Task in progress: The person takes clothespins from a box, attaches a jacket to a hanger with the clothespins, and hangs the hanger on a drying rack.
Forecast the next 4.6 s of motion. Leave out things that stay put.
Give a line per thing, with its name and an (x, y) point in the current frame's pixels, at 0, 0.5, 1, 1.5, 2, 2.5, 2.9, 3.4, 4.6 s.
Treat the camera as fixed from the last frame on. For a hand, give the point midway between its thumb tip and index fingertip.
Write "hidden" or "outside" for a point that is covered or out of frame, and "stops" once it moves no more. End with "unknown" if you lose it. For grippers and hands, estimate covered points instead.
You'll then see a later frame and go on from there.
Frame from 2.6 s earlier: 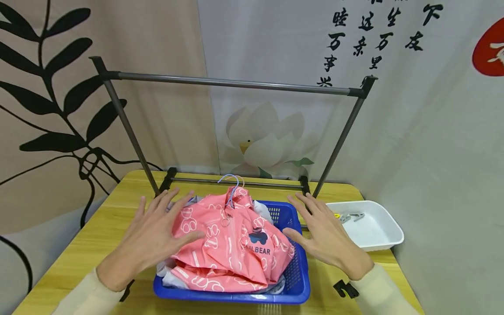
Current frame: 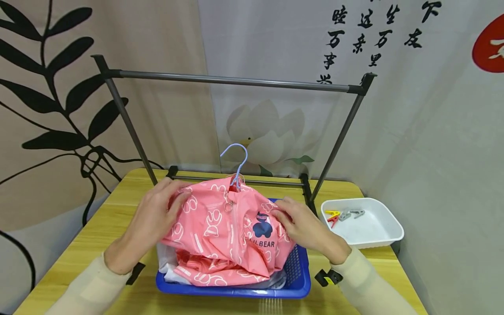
light blue hanger: (239, 171) (242, 165) (246, 160) (248, 161) (246, 163) (246, 166) stops
left hand: (187, 192) (181, 187) (174, 192) (168, 192) (174, 190) (174, 193) stops
right hand: (266, 215) (272, 206) (277, 199) (278, 197) (277, 200) (281, 204) (296, 202) (324, 198) (326, 219)

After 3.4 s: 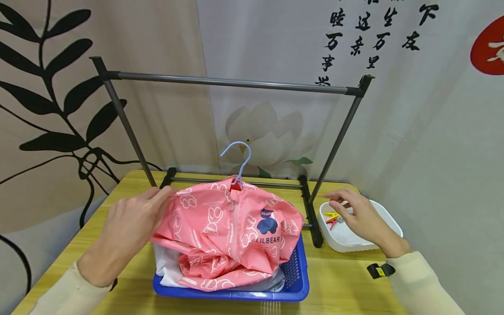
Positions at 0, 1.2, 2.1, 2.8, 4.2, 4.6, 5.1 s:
red clothespin: (332, 223) (332, 223) (330, 221) (331, 221) (327, 207) (322, 204) (317, 206)
right hand: (322, 201) (324, 221) (324, 228) (324, 227) (320, 211) (313, 208) (310, 209)

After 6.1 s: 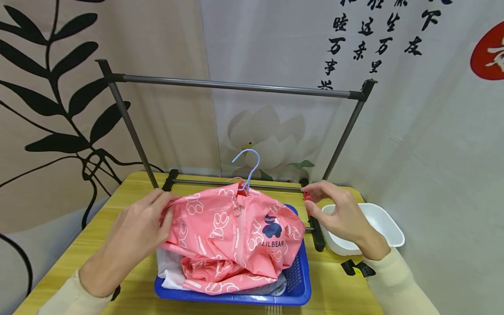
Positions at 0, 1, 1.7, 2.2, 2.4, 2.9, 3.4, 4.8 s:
red clothespin: (307, 199) (286, 190) (244, 185) (219, 182) (214, 181) (204, 185) (195, 192) hidden
right hand: (299, 199) (275, 187) (236, 188) (211, 183) (206, 182) (201, 182) (190, 185) (179, 189)

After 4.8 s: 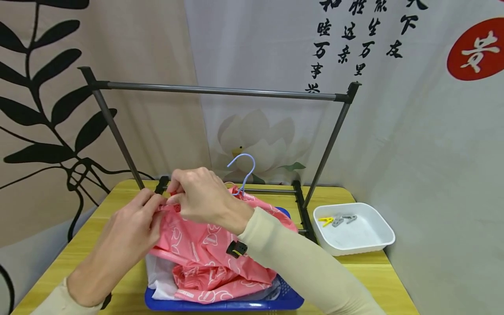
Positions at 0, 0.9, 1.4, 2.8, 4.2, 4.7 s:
light blue hanger: (245, 180) (243, 181) (242, 182) (236, 183) (228, 186) (226, 185)
red clothespin: hidden (173, 196) (173, 201) (165, 212) stops
left hand: (161, 210) (162, 210) (163, 212) (159, 217) (156, 221) (155, 224)
right hand: (168, 196) (163, 197) (167, 199) (194, 211) (245, 206) (265, 204)

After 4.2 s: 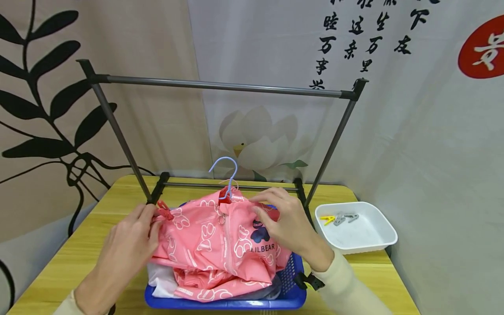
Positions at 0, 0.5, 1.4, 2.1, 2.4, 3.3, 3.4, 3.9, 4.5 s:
right hand: (247, 205) (267, 204) (308, 201) (322, 204) (322, 209) (319, 221) (319, 222) stops

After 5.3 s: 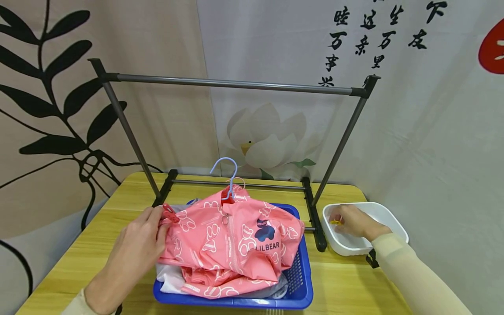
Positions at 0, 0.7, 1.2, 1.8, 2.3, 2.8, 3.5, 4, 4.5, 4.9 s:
yellow clothespin: (335, 222) (337, 219) (335, 213) (333, 208) (330, 207) (326, 210) (319, 209) (315, 204) (310, 201) (305, 201)
right hand: (327, 227) (329, 222) (327, 216) (325, 211) (321, 208) (317, 210) (310, 207) (308, 201) (304, 200) (302, 200)

